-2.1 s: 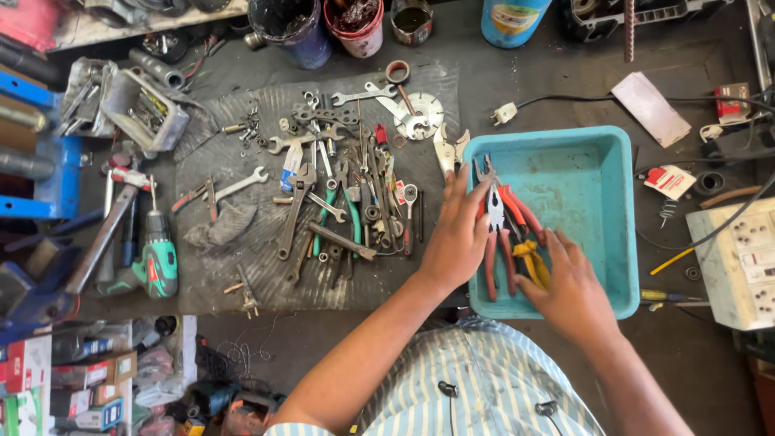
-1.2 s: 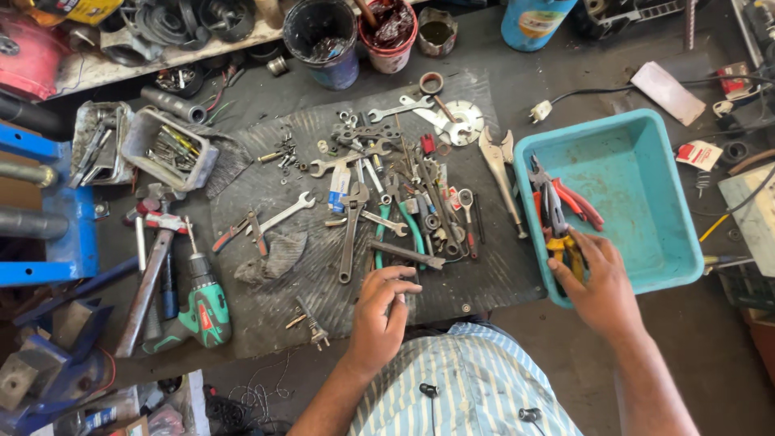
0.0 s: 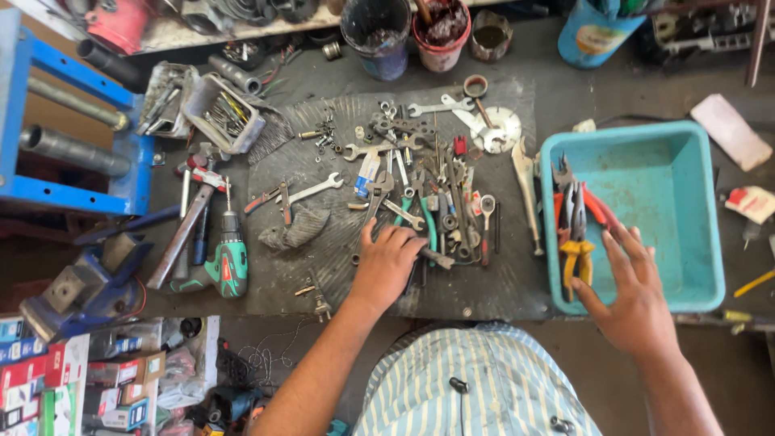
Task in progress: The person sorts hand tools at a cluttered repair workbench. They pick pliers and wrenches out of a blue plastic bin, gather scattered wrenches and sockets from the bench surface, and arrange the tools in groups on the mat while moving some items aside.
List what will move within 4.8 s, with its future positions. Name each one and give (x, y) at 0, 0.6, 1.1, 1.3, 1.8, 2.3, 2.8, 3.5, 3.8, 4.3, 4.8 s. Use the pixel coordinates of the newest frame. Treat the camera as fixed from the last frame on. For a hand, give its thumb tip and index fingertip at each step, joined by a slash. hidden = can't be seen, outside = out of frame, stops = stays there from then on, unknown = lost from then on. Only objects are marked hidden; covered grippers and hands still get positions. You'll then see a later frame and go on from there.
blue plastic bin: (632, 218) (650, 222) (668, 220) (663, 218) (659, 221) (664, 220) (647, 222) (639, 218) stops
yellow-handled needle-nose pliers: (576, 242) (576, 242) (576, 242) (576, 242) (610, 229) (604, 240) stops
dark steel chisel: (426, 253) (583, 259) (657, 288) (665, 287) (674, 276) (654, 289) (644, 290) (627, 292) (652, 289) stops
left hand: (413, 254)/(423, 242) (563, 271)/(561, 235) (633, 289)/(635, 284) (639, 280)/(641, 276) (649, 282)/(633, 270) (652, 299)/(634, 283) (632, 305)/(643, 293) (582, 299)/(573, 290) (473, 280)/(470, 266) (402, 249)/(389, 232) (402, 226)/(397, 214)
right hand: (575, 282)/(608, 233) (692, 275)/(710, 246) (701, 275)/(697, 251) (699, 274)/(693, 249) (697, 274)/(689, 248) (703, 275)/(697, 250) (697, 275)/(695, 251) (708, 259)/(724, 246) (678, 257)/(678, 252) (563, 273)/(563, 257) (484, 314)/(481, 293)

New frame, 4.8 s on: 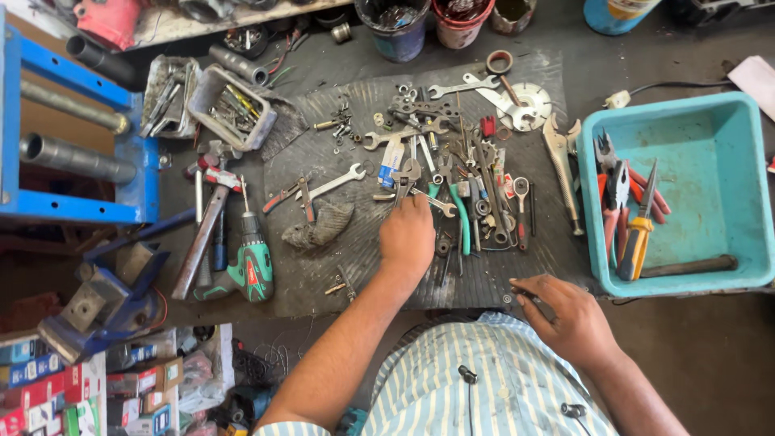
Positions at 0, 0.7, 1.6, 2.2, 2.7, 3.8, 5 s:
green-handled pliers: (446, 194) (459, 233) (633, 224) (622, 207) stops
thin metal bit: hidden hidden (449, 264) (449, 264) (427, 269) (445, 249) (187, 74)
left hand: (425, 218)/(419, 206) (455, 271)/(455, 262) (639, 289)/(598, 237) (567, 271)/(557, 239) (435, 275)/(410, 269) (434, 251)/(430, 243) (198, 84)/(184, 71)
right hand: (522, 304)/(517, 283) (543, 303)/(542, 279) (620, 249)/(603, 222) (600, 223)/(632, 172) (624, 226)/(651, 177) (496, 301)/(490, 276) (479, 290)/(479, 267)

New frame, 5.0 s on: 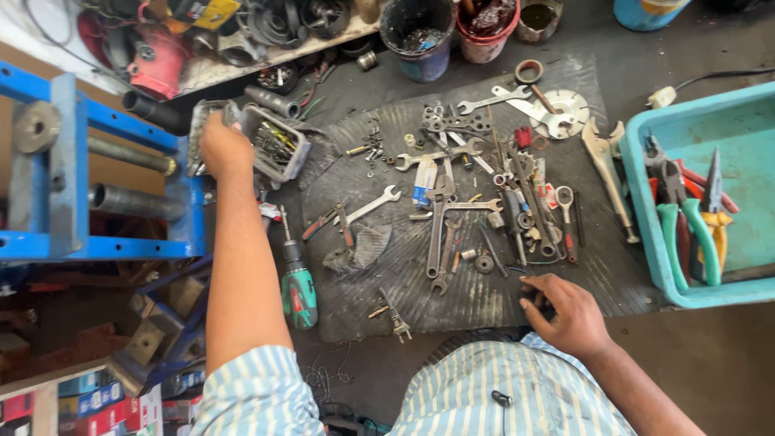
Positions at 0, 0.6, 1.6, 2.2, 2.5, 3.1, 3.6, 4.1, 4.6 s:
dark-handled screwdriver: hidden (512, 218) (512, 218) (512, 218) (512, 218) (512, 211) (513, 262) (569, 269) (648, 279)
short black rod: hidden hidden hidden (337, 129) (353, 141) stops
left hand: (236, 123)/(224, 112) (521, 272)/(519, 253) (522, 275)/(514, 252) (339, 136)/(334, 132) (340, 150)/(344, 135) (513, 253)/(521, 246) (478, 263)/(474, 257) (523, 265)/(532, 254) (610, 263)/(618, 256)
right hand: (524, 304)/(523, 280) (527, 303)/(527, 286) (539, 295)/(536, 285) (540, 293)/(538, 285) (540, 295)/(538, 287) (540, 292)/(538, 284) (552, 277)/(551, 250) (616, 286)/(614, 270) (680, 293)/(664, 295)

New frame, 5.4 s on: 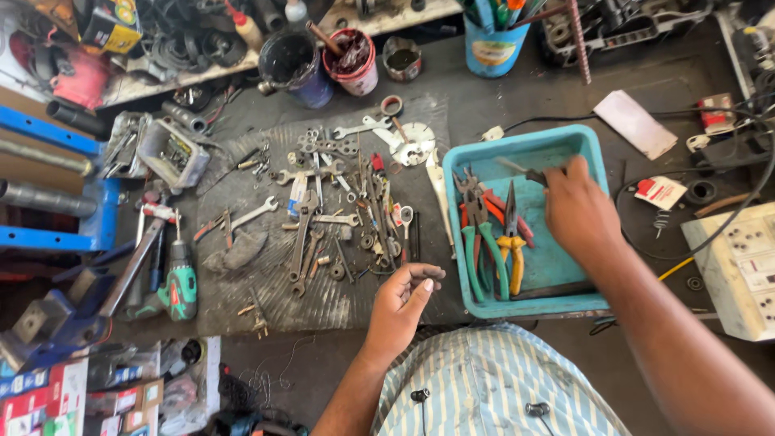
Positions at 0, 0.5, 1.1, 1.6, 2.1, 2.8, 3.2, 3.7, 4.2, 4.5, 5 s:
dark-handled screwdriver: (530, 174) (500, 161) stops
long dark ring spanner: hidden (383, 227) (383, 227) (383, 227) (373, 228) (564, 210) (568, 208) stops
dark adjustable wrench: (300, 237) (300, 237) (300, 237) (300, 237) (300, 237) (300, 237) (311, 227) (291, 226) (261, 224) (270, 228) (274, 236)
left hand: (429, 283)/(438, 273) (416, 295)/(423, 288) (361, 275)/(355, 261) (393, 274)/(386, 251) (366, 262)/(355, 232) (316, 260)/(300, 222) (318, 250)/(303, 237) (296, 232)/(284, 230) (281, 223)/(281, 222) (273, 239)/(260, 226) (338, 222)/(340, 219)
right hand: (548, 192)/(548, 175) (515, 161)/(516, 154) (525, 244)/(528, 238) (406, 275)/(421, 252) (420, 263)/(434, 240) (543, 229)/(528, 234) (596, 220)/(607, 198) (569, 235)/(570, 223) (620, 230)/(625, 217) (598, 233)/(600, 223) (507, 250)/(504, 236)

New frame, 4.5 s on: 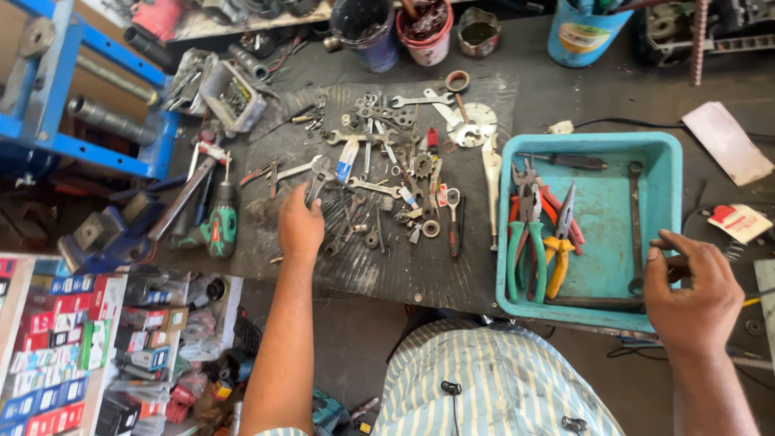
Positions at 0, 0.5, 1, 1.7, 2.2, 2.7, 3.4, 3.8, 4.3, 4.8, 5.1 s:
bunch of steel wrenches: hidden hidden (365, 144) (365, 216) (368, 232) (299, 197) (340, 204) (347, 191) (347, 189) (340, 199) (331, 200)
flat multi-hole spanner: (386, 114) (386, 114) (386, 114) (386, 114) (386, 114) (386, 114) (392, 137) (346, 197) (343, 194) (352, 205) hidden
silver open-end wrench: (421, 101) (421, 101) (421, 101) (421, 101) (421, 101) (421, 101) (421, 101) (421, 101) (414, 104) (340, 202) (329, 206)
short steel bolt tool: hidden hidden hidden hidden hidden (353, 125) (353, 125) (353, 125) (353, 125) (368, 130) (370, 134)
left hand: (314, 197)/(305, 182) (380, 192)/(383, 189) (381, 151)/(382, 154) (376, 225)/(381, 221) (372, 241)/(381, 237) (316, 185)/(322, 200) (351, 175)/(354, 192) (353, 154)/(355, 174) (347, 157)/(364, 160) (337, 164)/(341, 176) (338, 168)/(335, 183)
right hand: (659, 253)/(664, 243) (554, 253)/(555, 238) (433, 201)/(440, 185) (424, 193)/(425, 202) (381, 172)/(390, 163) (372, 200)/(387, 196) (409, 151)/(421, 142) (402, 117)/(414, 106) (409, 109)/(419, 100) (367, 148)/(387, 145) (372, 144)/(382, 148)

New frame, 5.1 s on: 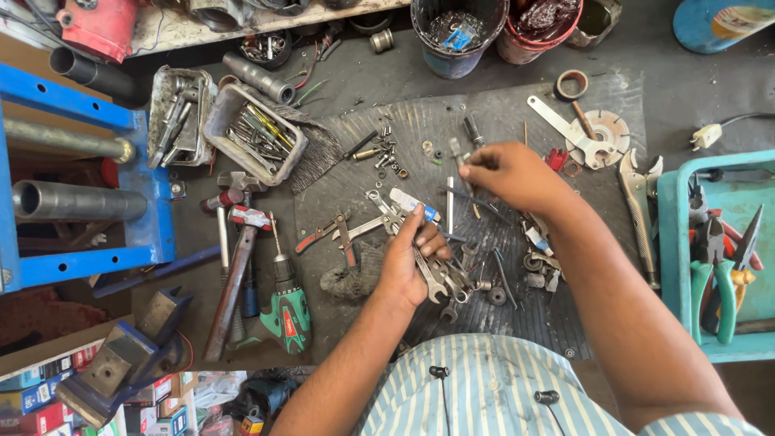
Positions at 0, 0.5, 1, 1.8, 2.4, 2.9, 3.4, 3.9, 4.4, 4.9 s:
bunch of steel wrenches: (418, 248) (414, 240) (415, 241) (125, 88) (234, 149) (373, 301) (359, 315) (412, 304) (332, 303) (381, 208)
short steel bolt tool: (460, 161) (450, 195) (443, 206) hidden hidden hidden hidden hidden hidden hidden
left hand: (418, 207)/(417, 225) (437, 218)/(439, 218) (441, 220)/(441, 210) (156, 113)/(126, 109) (269, 175)/(263, 173) (381, 270)/(380, 285) (362, 290)/(365, 289) (414, 284)/(425, 277) (340, 272)/(343, 274) (371, 210)/(369, 204)
right hand: (459, 171)/(463, 170) (461, 202)/(447, 206) (459, 214)/(445, 215) (479, 237)/(479, 215) (489, 246)/(490, 231) (463, 304)/(449, 287) (467, 297)/(452, 291) (429, 287)/(426, 272) (457, 258)/(450, 245) (438, 273)/(412, 257)

